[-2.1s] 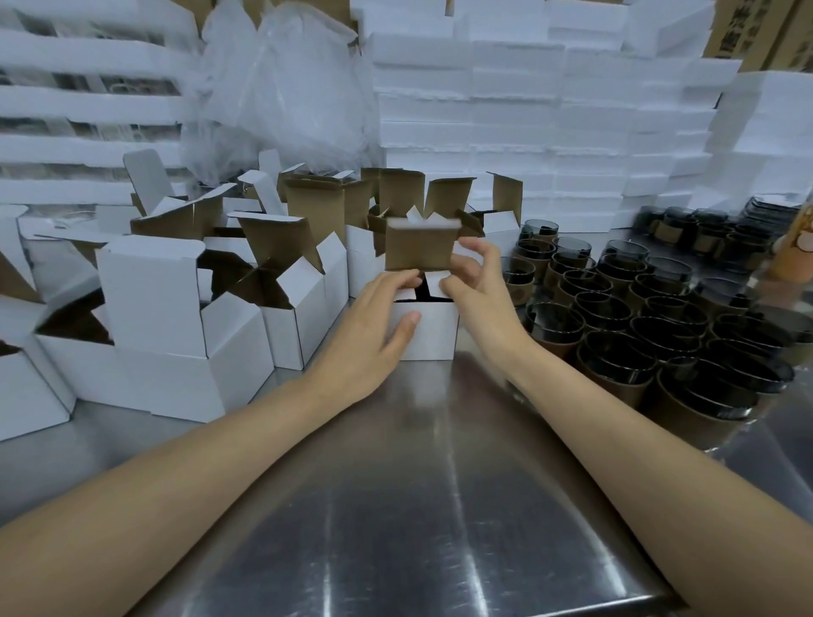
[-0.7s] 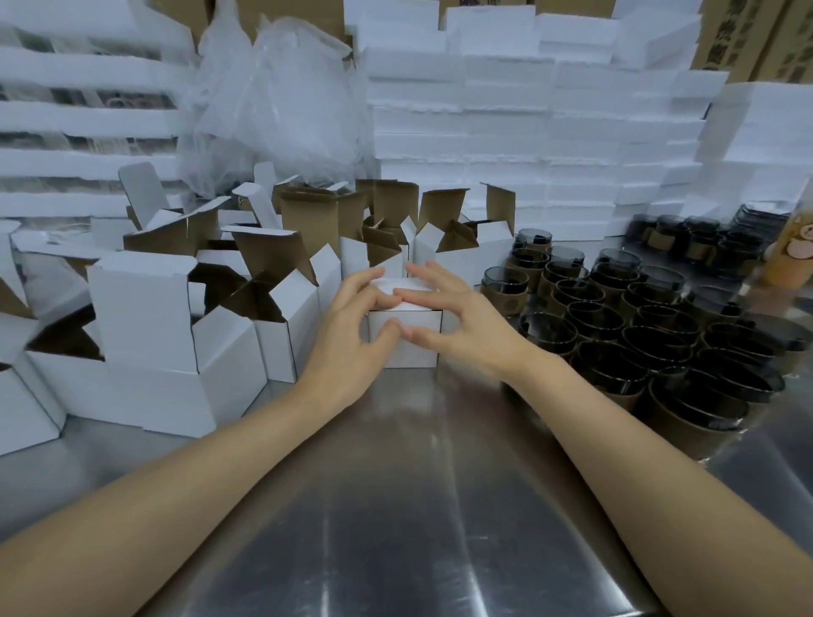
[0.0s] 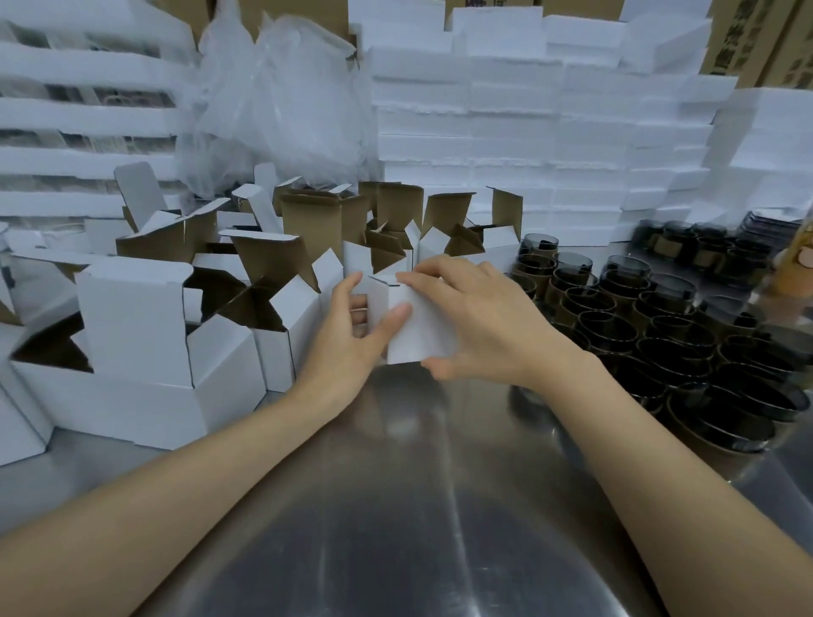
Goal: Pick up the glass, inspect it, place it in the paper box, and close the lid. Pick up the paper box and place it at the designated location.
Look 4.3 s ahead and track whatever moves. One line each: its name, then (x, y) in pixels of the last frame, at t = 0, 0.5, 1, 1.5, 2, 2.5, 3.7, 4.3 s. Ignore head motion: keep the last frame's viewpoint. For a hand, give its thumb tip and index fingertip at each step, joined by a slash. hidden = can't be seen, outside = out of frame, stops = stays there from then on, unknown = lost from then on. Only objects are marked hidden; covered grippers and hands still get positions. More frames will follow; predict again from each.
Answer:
small white paper box: (417, 318) (476, 135) (509, 136) (471, 180) (487, 192) stops
small white paper box: (498, 247) (498, 247) (498, 247) (498, 247) (488, 230) (430, 344) (419, 331) (408, 325)
smoky glass with brown sleeve: (521, 288) (521, 288) (521, 288) (521, 288) (521, 288) (521, 288) (521, 288) (466, 306)
left hand: (406, 298)/(365, 265) (398, 311)/(405, 300) (403, 316)/(418, 319) (405, 312)/(417, 334) (401, 315)/(412, 332) (391, 293)/(399, 272) (419, 337)/(380, 293) (407, 323)/(357, 286)
right hand: (427, 362)/(405, 273) (505, 181)/(498, 116) (518, 168)/(540, 123) (506, 203)/(486, 175) (512, 185)/(513, 186) (466, 227)/(458, 222) (493, 277)/(488, 263) (460, 318)/(446, 300)

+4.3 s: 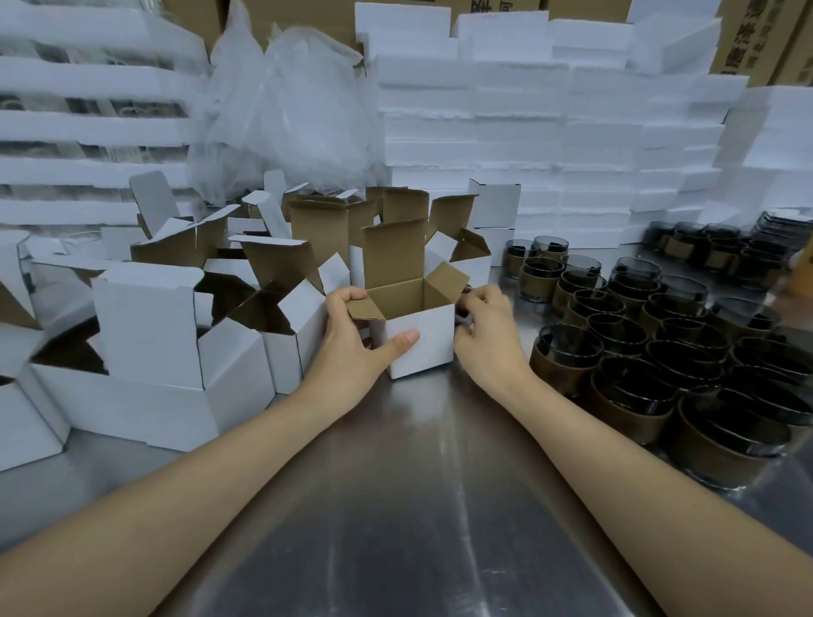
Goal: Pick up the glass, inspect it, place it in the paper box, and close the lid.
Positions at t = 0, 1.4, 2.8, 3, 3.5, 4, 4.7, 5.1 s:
smoky glass with brown sleeve: (473, 309) (489, 236) (419, 303) (417, 312) (418, 321) (417, 317) (411, 299) (419, 299)
left hand: (414, 326)/(364, 290) (408, 331)/(369, 266) (425, 336)/(406, 272) (423, 350)/(397, 298) (424, 355)/(399, 311) (426, 353)/(397, 307) (418, 335)/(388, 248) (390, 314)/(388, 250)
right hand: (467, 321)/(453, 303) (518, 246)/(508, 221) (415, 336)/(421, 255) (415, 345)/(415, 274) (417, 356)/(413, 289) (416, 356)/(412, 285) (443, 327)/(423, 259) (451, 324)/(430, 256)

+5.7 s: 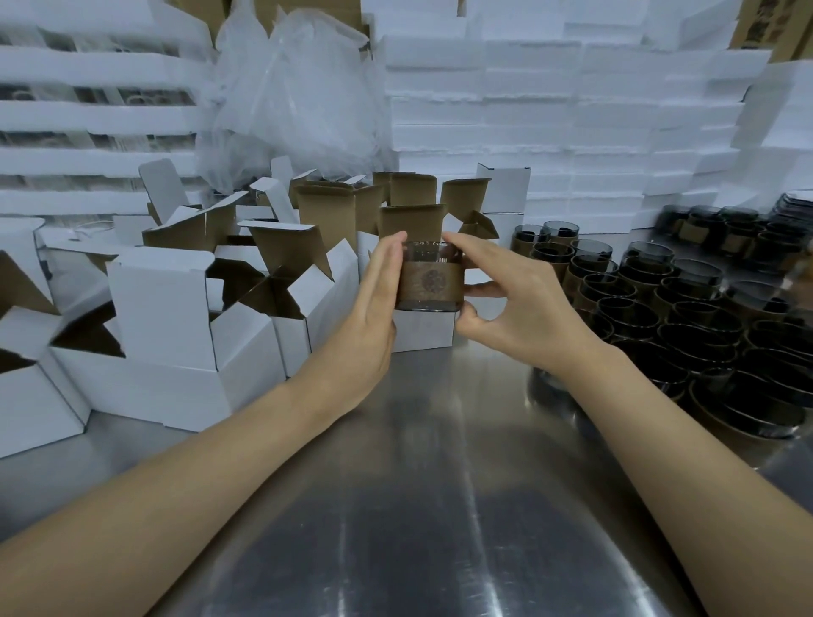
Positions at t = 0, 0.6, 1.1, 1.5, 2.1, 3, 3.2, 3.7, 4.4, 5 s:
left hand: (387, 310)/(406, 234) (424, 314)/(401, 237) (431, 310)/(385, 235) (437, 309)/(406, 246) (435, 317)/(400, 247) (436, 318)/(398, 233) (435, 314)/(384, 227) (438, 318)/(395, 233) (425, 292)/(403, 242) (430, 307)/(403, 243)
right hand: (461, 304)/(443, 233) (451, 304)/(434, 236) (444, 308)/(441, 242) (417, 315)/(427, 227) (429, 315)/(423, 235) (439, 320)/(428, 239) (439, 317)/(438, 249) (436, 322)/(439, 256) (433, 293)/(423, 281) (435, 318)/(444, 242)

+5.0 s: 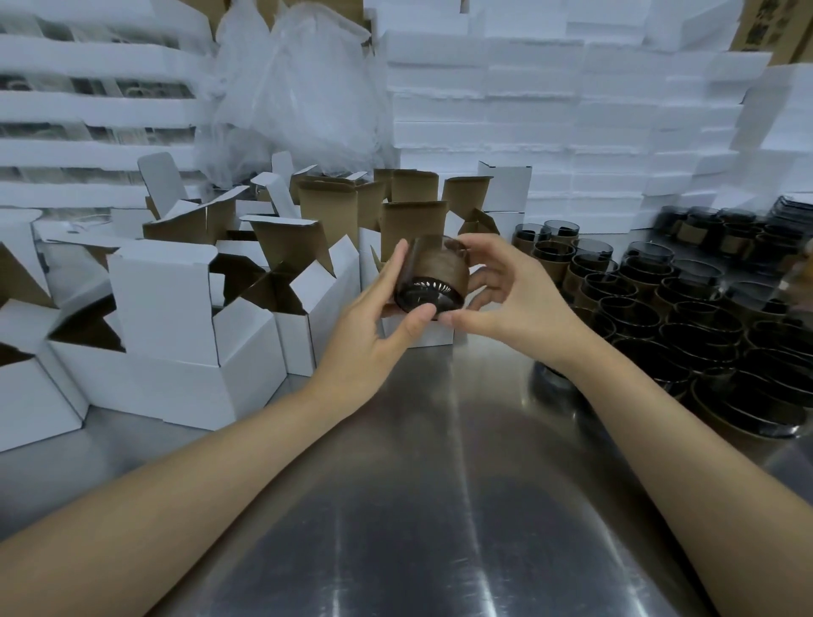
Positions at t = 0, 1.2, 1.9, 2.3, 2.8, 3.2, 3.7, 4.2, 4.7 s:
small white paper box: (426, 323) (426, 323) (421, 310) (435, 324) (432, 331) (436, 334) (442, 331) (429, 332) (431, 334)
smoky glass with brown sleeve: (432, 275) (417, 274) (445, 257) (441, 266) (430, 292) (435, 305) hidden hidden hidden
left hand: (434, 304)/(407, 240) (379, 270)/(392, 245) (413, 312)/(415, 284) (425, 316)/(430, 304) (434, 323)/(426, 310) (379, 275)/(388, 264) (411, 293)/(410, 281) (409, 286)/(422, 278) (434, 308)/(416, 266)
right hand: (438, 316)/(448, 239) (430, 310)/(432, 233) (469, 252)/(471, 254) (467, 255)/(463, 258) (444, 291)/(438, 299) (500, 241)/(492, 222) (451, 280)/(442, 269) (433, 281)/(418, 282) (440, 267)/(422, 286)

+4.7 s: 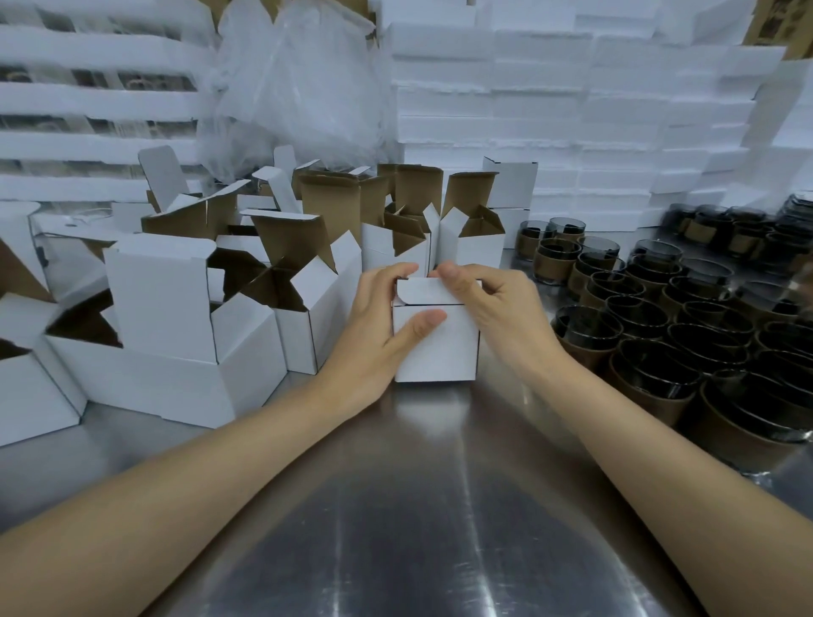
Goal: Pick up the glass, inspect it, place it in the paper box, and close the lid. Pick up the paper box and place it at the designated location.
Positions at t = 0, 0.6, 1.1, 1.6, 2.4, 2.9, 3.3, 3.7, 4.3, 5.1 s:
small white paper box: (434, 332) (430, 333) (429, 334) (424, 306) (543, 118) (510, 138) stops
small white paper box: (471, 242) (471, 242) (471, 242) (471, 242) (471, 242) (471, 242) (471, 242) (471, 242) (481, 246) (436, 317)
left hand: (438, 306)/(420, 263) (420, 289)/(421, 268) (422, 282)/(428, 279) (421, 288)/(378, 252) (402, 298)/(395, 271) (401, 297)/(405, 277) (402, 298)/(408, 281) (399, 310)/(411, 299) (405, 309)/(415, 302) (400, 272)/(406, 231)
right hand: (444, 263)/(425, 283) (431, 272)/(416, 274) (424, 294)/(402, 287) (425, 353)/(422, 259) (547, 157)/(565, 95) (528, 157)/(527, 113) (525, 159)/(540, 96) (448, 269)/(438, 265) (457, 250)/(479, 247) (405, 329)/(481, 240)

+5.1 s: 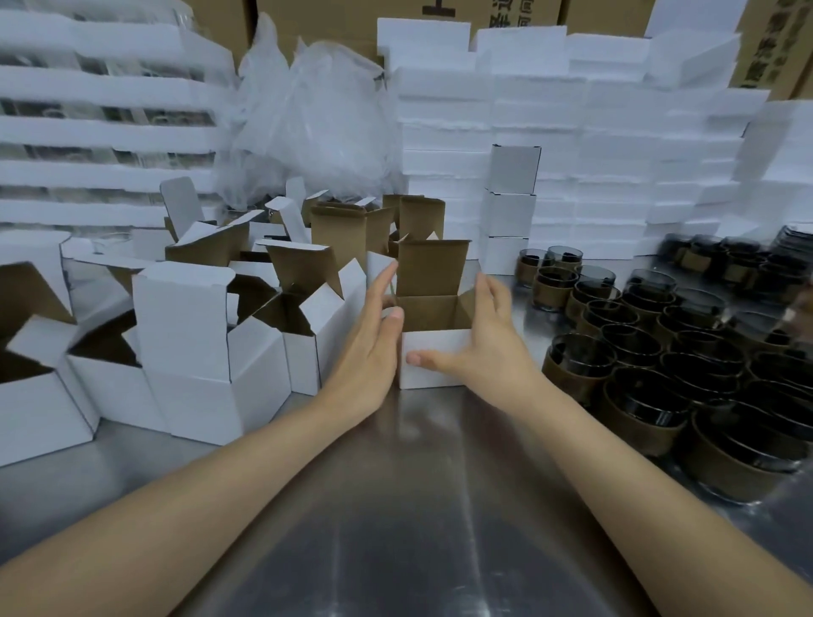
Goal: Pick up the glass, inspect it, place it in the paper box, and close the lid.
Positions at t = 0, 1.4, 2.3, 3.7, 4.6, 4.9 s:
smoky glass with brown sleeve: (578, 369) (512, 341) (440, 313) stops
left hand: (401, 298)/(408, 260) (436, 344)/(390, 290) (450, 345)/(428, 270) (441, 334)/(408, 273) (444, 334)/(403, 258) (448, 343)/(418, 269)
right hand: (406, 353)/(480, 268) (504, 319)/(500, 305) (437, 286)/(437, 280) (452, 335)/(445, 270) (446, 338)/(454, 274) (464, 322)/(461, 276)

